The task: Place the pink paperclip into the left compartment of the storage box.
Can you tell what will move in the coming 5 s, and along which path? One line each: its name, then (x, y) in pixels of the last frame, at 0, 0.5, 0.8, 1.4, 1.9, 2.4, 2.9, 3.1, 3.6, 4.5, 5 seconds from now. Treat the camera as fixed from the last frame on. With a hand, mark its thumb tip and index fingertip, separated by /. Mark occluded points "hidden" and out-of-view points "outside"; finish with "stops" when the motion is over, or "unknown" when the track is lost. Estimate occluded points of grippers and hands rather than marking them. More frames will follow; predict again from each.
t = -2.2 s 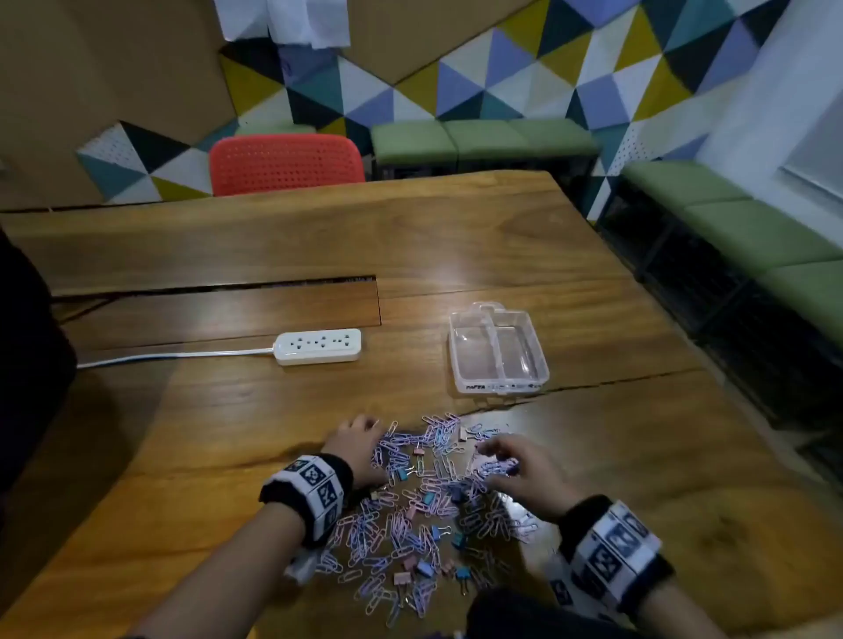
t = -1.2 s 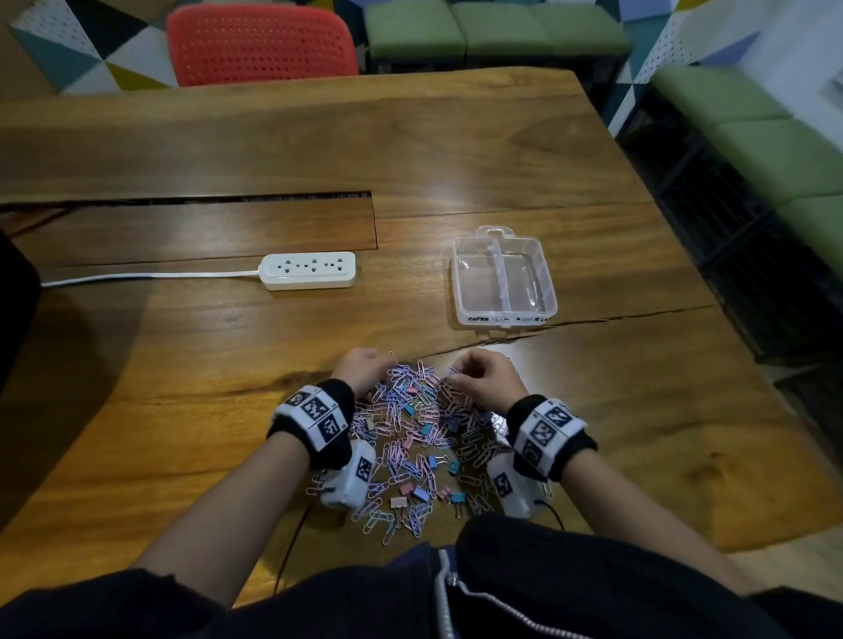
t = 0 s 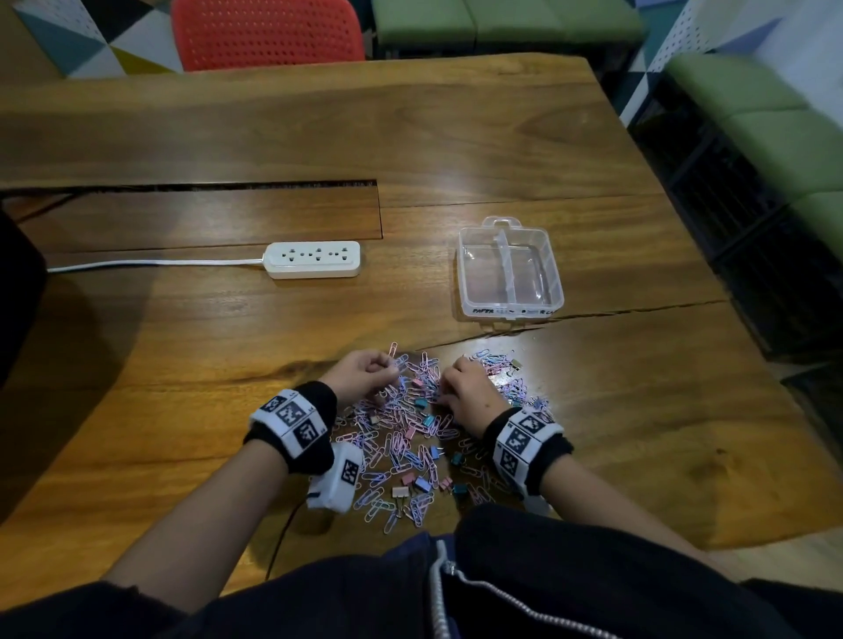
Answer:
bunch of pastel paperclips: (474, 383) (471, 384) hidden hidden hidden hidden (488, 286) stops
bunch of pastel paperclips: hidden hidden hidden hidden hidden hidden hidden hidden hidden (512, 355) (538, 379)
left hand: (397, 371)/(398, 374) (403, 360)/(408, 379) (413, 387)/(385, 387) (407, 400)/(398, 419) (444, 353)/(444, 368) (492, 271)/(496, 273) (475, 313)/(483, 313) (472, 344)/(495, 321) (461, 336)/(461, 340) (491, 373)/(485, 351) (505, 392)/(489, 379)
right hand: (436, 395)/(439, 388) (471, 394)/(475, 392) (510, 397)/(516, 404) (500, 429)/(484, 435) (466, 434)/(469, 426) (506, 390)/(515, 396) (492, 260)/(499, 270) (482, 266)/(475, 263) (522, 362)/(518, 349) (510, 358)/(509, 354) (531, 391)/(540, 376)

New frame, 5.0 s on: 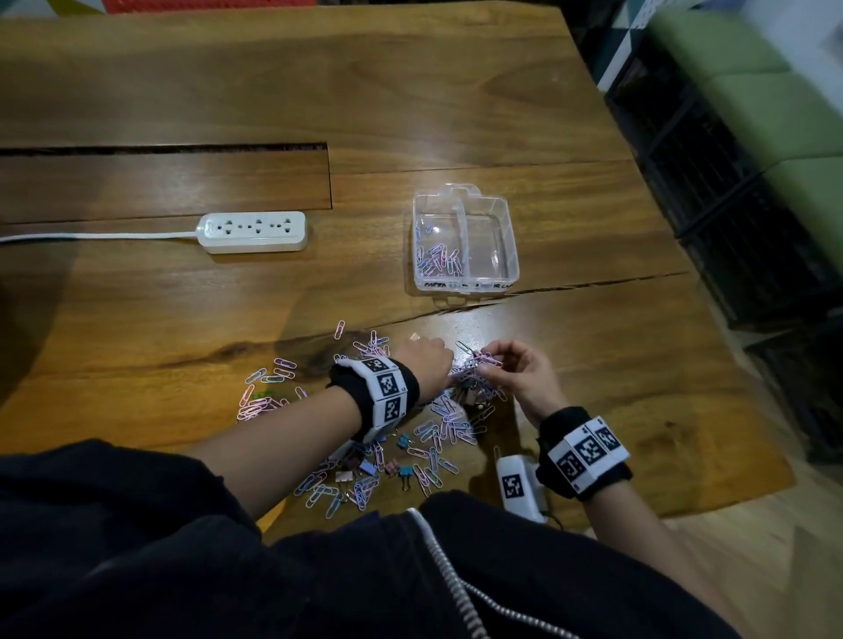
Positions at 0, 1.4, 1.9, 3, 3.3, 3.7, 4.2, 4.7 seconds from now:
pink paperclip: hidden (401, 294) (401, 294) (401, 294) (384, 305) (361, 318) hidden hidden
bunch of pastel paperclips: (485, 358) (457, 357) (421, 356) (449, 337) hidden hidden hidden hidden
left hand: (455, 372)/(441, 357) (411, 330)/(414, 337) (413, 343)/(416, 347) (392, 297)/(391, 288) (413, 296)/(399, 299) (372, 302)/(369, 316) (393, 345)/(376, 345) (403, 349)/(383, 366)
right hand: (479, 371)/(486, 356) (456, 368)/(453, 361) (415, 366)/(412, 362) (446, 336)/(440, 341) (451, 248)/(448, 249) (444, 309)/(443, 295) (446, 365)/(443, 360) (453, 372)/(445, 367)

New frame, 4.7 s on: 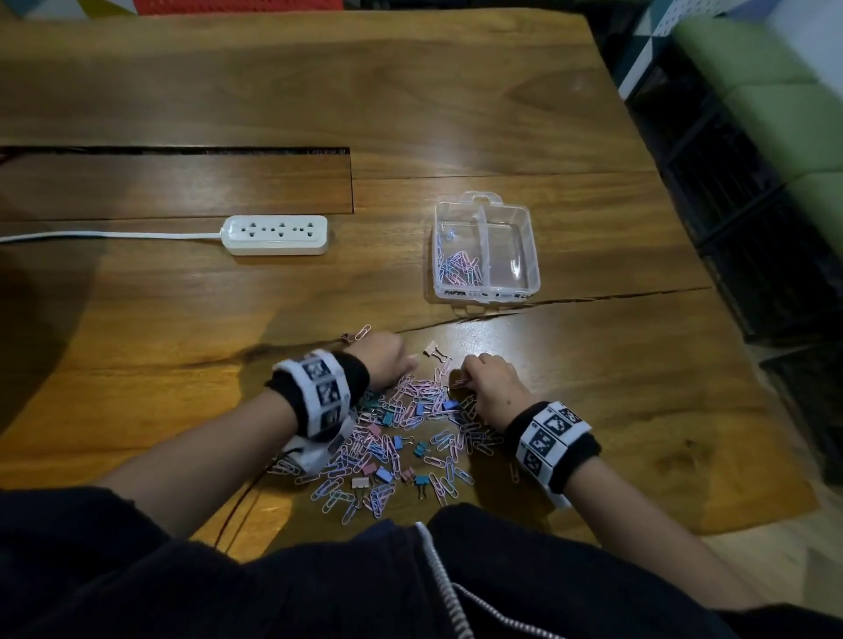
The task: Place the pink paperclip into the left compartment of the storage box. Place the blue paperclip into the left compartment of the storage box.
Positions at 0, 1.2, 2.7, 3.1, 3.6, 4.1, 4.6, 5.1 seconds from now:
left hand: (422, 357)/(402, 374) (397, 285)/(401, 282) (431, 399)/(425, 364) (428, 385)/(432, 382) (417, 374)/(418, 372) (409, 340)/(410, 338) (449, 270)/(452, 268) (462, 323)/(475, 315)
right hand: (471, 381)/(463, 376) (506, 367)/(510, 364) (459, 410)/(471, 386) (473, 402)/(472, 401) (485, 362)/(491, 356) (464, 255)/(468, 257) (524, 306)/(514, 294) (498, 397)/(506, 394)

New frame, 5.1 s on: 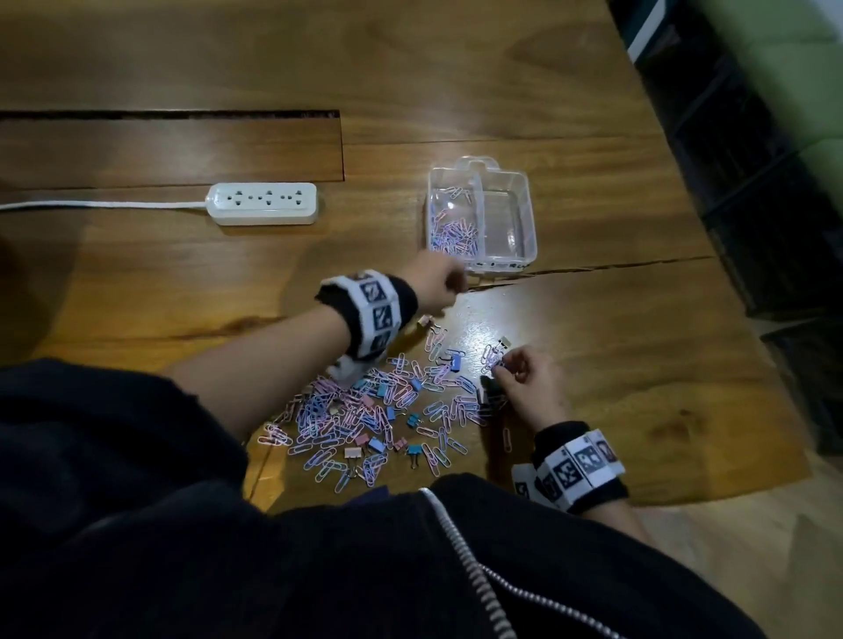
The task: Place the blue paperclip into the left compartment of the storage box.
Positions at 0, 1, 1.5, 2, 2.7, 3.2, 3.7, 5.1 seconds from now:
small blue binder clip: hidden hidden hidden (415, 355) (402, 366) (434, 360) (480, 346) (480, 346)
left hand: (455, 293)/(469, 285) (419, 330)/(428, 332) (433, 371)/(431, 357) (426, 341)/(429, 355) (413, 353)/(420, 349) (392, 343)/(405, 341) (420, 386)/(422, 361) (451, 377)/(438, 358)
right hand: (491, 368)/(500, 365) (487, 356)/(496, 356) (495, 358)/(500, 361) (522, 385)/(526, 381) (412, 367)/(424, 382) (421, 362)/(425, 362) (447, 390)/(440, 369) (456, 389)/(474, 383)

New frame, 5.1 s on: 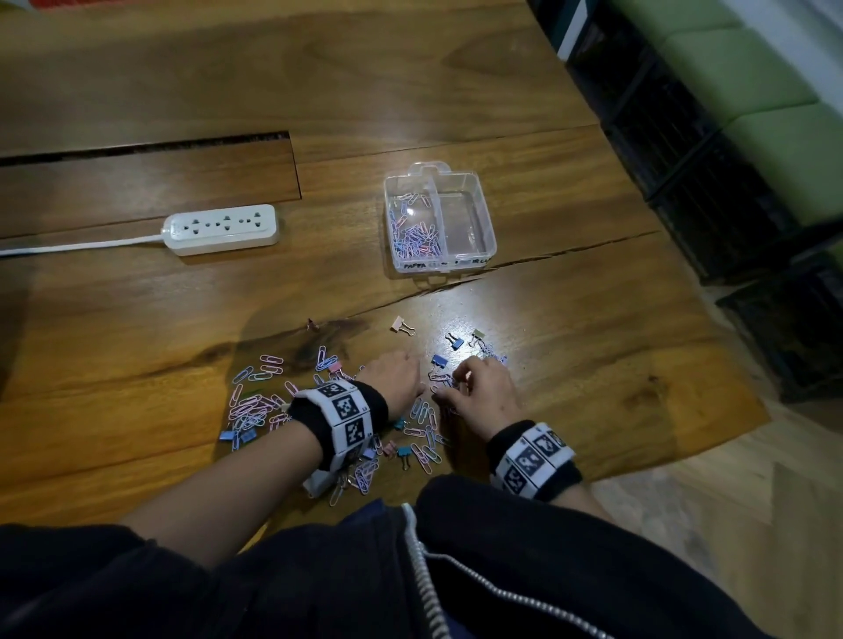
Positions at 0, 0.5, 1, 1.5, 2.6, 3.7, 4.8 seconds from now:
bunch of pastel paperclips: hidden hidden (503, 384) hidden (494, 398) (523, 404) hidden
bunch of pastel paperclips: hidden hidden hidden hidden hidden (429, 375) (406, 305)
left hand: (431, 375)/(416, 359) (409, 359)/(410, 356) (451, 428)/(418, 371) (425, 379)/(412, 384) (429, 381)/(421, 392) (438, 365)/(438, 370) (420, 293)/(423, 286)
right hand: (437, 386)/(453, 378) (428, 382)/(430, 381) (501, 373)/(486, 373) (459, 370)/(474, 377) (465, 399)/(474, 403) (514, 414)/(504, 412) (493, 396)/(494, 402)

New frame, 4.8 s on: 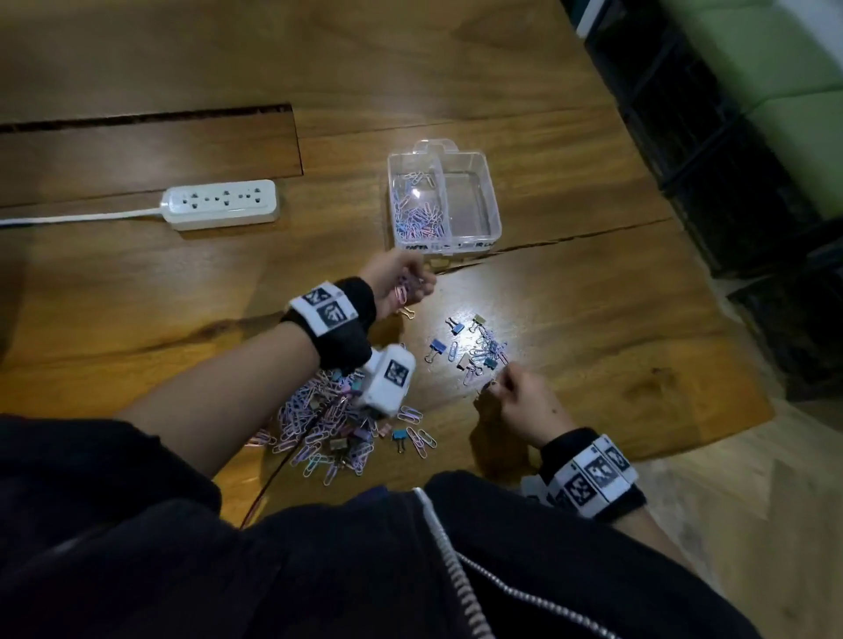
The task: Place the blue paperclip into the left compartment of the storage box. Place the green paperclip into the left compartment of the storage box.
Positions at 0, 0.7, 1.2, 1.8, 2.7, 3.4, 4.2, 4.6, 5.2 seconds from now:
bunch of pastel paperclips: hidden hidden hidden hidden (526, 340) (527, 338) (528, 335) (528, 356) (527, 389)
left hand: (421, 276)/(424, 268) (394, 258)/(393, 248) (403, 323)/(416, 316) (447, 351)/(458, 342) (487, 344)/(484, 339) (453, 320)/(455, 331) (474, 328)/(470, 338) (481, 361)/(471, 363) (464, 367)/(465, 364)
right hand: (492, 382)/(492, 388) (426, 193)/(417, 200) (508, 292)/(502, 282) (505, 356)/(497, 336) (511, 318)/(519, 327) (477, 336)/(485, 323) (524, 317)/(514, 315) (482, 329)/(485, 329) (514, 369)/(505, 372)

